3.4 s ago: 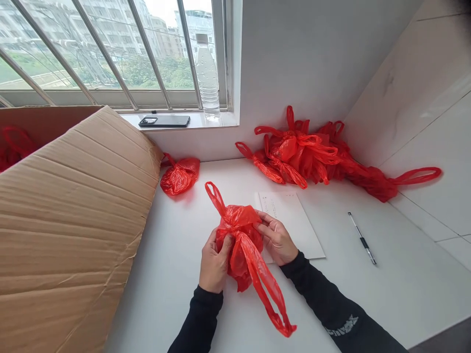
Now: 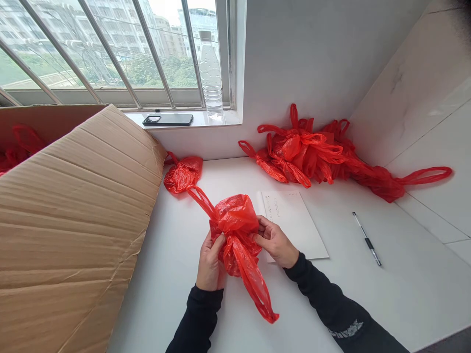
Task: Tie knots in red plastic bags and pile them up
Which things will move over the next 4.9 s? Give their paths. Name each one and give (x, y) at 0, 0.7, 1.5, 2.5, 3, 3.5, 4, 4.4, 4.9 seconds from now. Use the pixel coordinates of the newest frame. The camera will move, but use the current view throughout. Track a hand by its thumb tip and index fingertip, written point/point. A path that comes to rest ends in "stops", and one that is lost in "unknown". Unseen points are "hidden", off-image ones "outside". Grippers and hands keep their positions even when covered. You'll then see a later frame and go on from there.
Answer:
red plastic bag: (236, 232) (239, 236) (253, 225) (252, 226) (252, 226) (251, 224) (252, 225) (252, 225) (248, 228)
left hand: (227, 233)/(226, 228) (234, 234)/(233, 229) (246, 243)/(245, 224) (247, 238)/(242, 223) (244, 239)/(238, 219) (252, 244)/(230, 218) (254, 249)/(247, 230) (249, 244)/(245, 231) (245, 235)/(242, 227)
right hand: (249, 235)/(244, 220) (257, 223)/(248, 218) (268, 213)/(260, 211) (268, 214)/(260, 213) (267, 214)/(259, 212) (267, 214)/(261, 211) (267, 213)/(260, 213) (265, 217)/(260, 216) (261, 221)/(254, 215)

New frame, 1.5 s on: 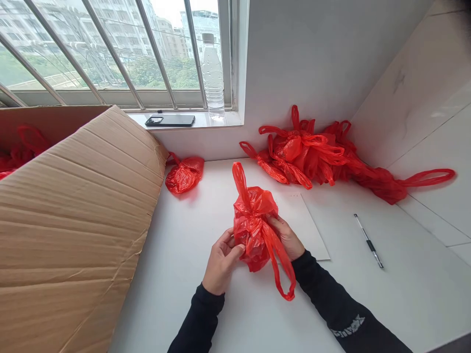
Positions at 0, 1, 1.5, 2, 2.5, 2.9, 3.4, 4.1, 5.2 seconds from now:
red plastic bag: (254, 226) (253, 227) (253, 227) (253, 225) (253, 226) (253, 226) (249, 228) (248, 220) (244, 220)
left hand: (247, 244)/(246, 225) (249, 239)/(243, 223) (245, 239)/(239, 220) (253, 245)/(231, 218) (255, 250)/(248, 230) (250, 244)/(247, 231) (246, 235)/(243, 228) (257, 250)/(249, 230) (239, 235)/(242, 222)
right hand: (269, 214)/(262, 212) (269, 215)/(262, 214) (269, 214)/(260, 213) (268, 215)/(262, 212) (268, 214)/(261, 214) (266, 218)/(262, 216) (263, 222)/(255, 216) (257, 226)/(255, 214) (259, 224)/(256, 206)

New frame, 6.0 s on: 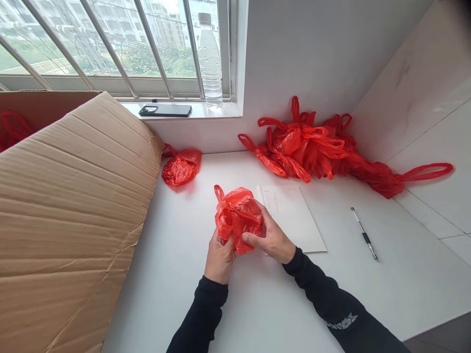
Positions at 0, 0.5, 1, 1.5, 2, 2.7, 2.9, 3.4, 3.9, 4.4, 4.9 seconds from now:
red plastic bag: (239, 219) (240, 217) (240, 218) (243, 227) (244, 230) (223, 224) (223, 220) (226, 221) (231, 239) (207, 182) (211, 169)
left hand: (243, 230)/(239, 217) (248, 234)/(240, 217) (248, 231)/(241, 224) (231, 226)/(242, 222) (238, 232)/(238, 223) (220, 227)/(211, 211) (222, 228)/(208, 212) (205, 224)/(210, 214) (219, 231)/(206, 217) (206, 180)/(188, 156) (216, 179)/(208, 163)
right hand: (245, 237)/(249, 201) (251, 224)/(248, 202) (252, 223)/(250, 202) (259, 222)/(252, 213) (256, 220)/(252, 215) (251, 232)/(249, 218) (257, 225)/(256, 202) (261, 219)/(253, 215) (247, 237)/(240, 242) (260, 218)/(250, 212) (255, 218)/(245, 214)

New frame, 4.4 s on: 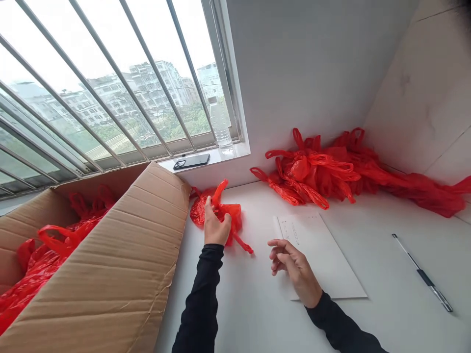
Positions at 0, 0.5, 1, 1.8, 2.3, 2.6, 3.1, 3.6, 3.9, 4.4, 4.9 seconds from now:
red plastic bag: (227, 219) (231, 203) (228, 200) stops
red plastic bag: (283, 190) (283, 190) (283, 190) (270, 238) (268, 269) (270, 269) (274, 288) (273, 286) (271, 286) (270, 275) (269, 272)
left hand: (226, 216)/(210, 197) (236, 211)/(228, 198) (250, 192)/(244, 177) (245, 222)/(249, 215) (261, 261)/(260, 243) (223, 259)/(255, 250) (257, 263)/(263, 257) (252, 256)/(259, 259) (249, 255)/(258, 255) (258, 262)/(257, 255) (264, 268)/(259, 255)
right hand: (279, 253)/(269, 246) (275, 252)/(265, 248) (268, 258)/(259, 254) (298, 228)/(283, 221) (276, 249)/(272, 247) (282, 243)/(276, 238) (273, 256)/(271, 259) (268, 267)/(264, 246) (268, 266)/(267, 259) (270, 267)/(268, 241) (271, 261)/(267, 252)

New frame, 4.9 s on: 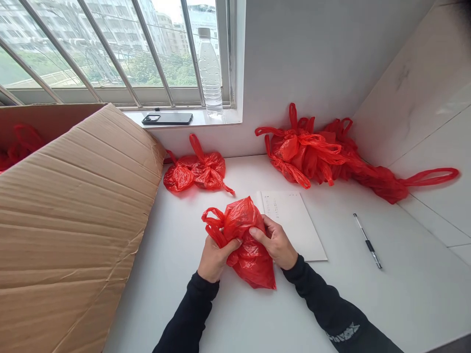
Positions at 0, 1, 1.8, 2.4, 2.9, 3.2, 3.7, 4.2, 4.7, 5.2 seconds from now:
red plastic bag: (246, 242) (247, 244) (240, 231) (234, 223) (232, 225) (226, 222) (235, 231) (240, 238) (244, 246) (243, 246)
left hand: (243, 238)/(239, 226) (247, 238)/(243, 221) (242, 234)/(234, 220) (239, 233)/(231, 220) (239, 234)/(230, 215) (231, 230)/(222, 212) (231, 233)/(229, 220) (237, 238)/(234, 231) (242, 247)/(239, 243) (235, 230)/(236, 231)
right hand: (252, 231)/(248, 223) (252, 227)/(253, 233) (252, 228)/(251, 212) (252, 232)/(248, 212) (251, 229)/(248, 214) (245, 239)/(246, 212) (251, 230)/(247, 223) (254, 226)/(250, 223) (261, 217)/(252, 220) (261, 215)/(252, 208)

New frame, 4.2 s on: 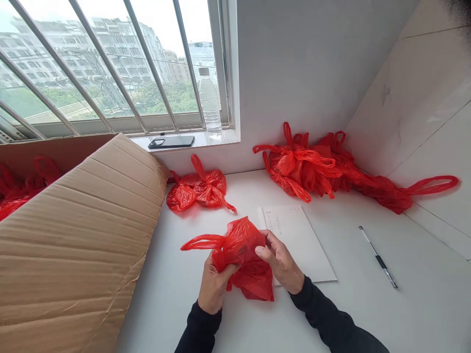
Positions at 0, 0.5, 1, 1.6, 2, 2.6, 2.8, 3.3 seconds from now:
red plastic bag: (245, 258) (250, 267) (251, 267) (261, 262) (259, 256) (263, 245) (262, 239) (253, 235)
left hand: (241, 260)/(238, 252) (247, 269)/(244, 264) (239, 251)/(240, 251) (238, 241)/(237, 233) (232, 242)/(224, 237) (249, 226)/(243, 226) (243, 218)/(240, 225) (234, 218)/(229, 231)
right hand: (257, 246)/(254, 242) (264, 237)/(256, 239) (265, 234)/(255, 227) (260, 238)/(257, 241) (267, 232)/(262, 233) (270, 237)/(263, 234) (263, 262)/(250, 248) (248, 257)/(249, 262)

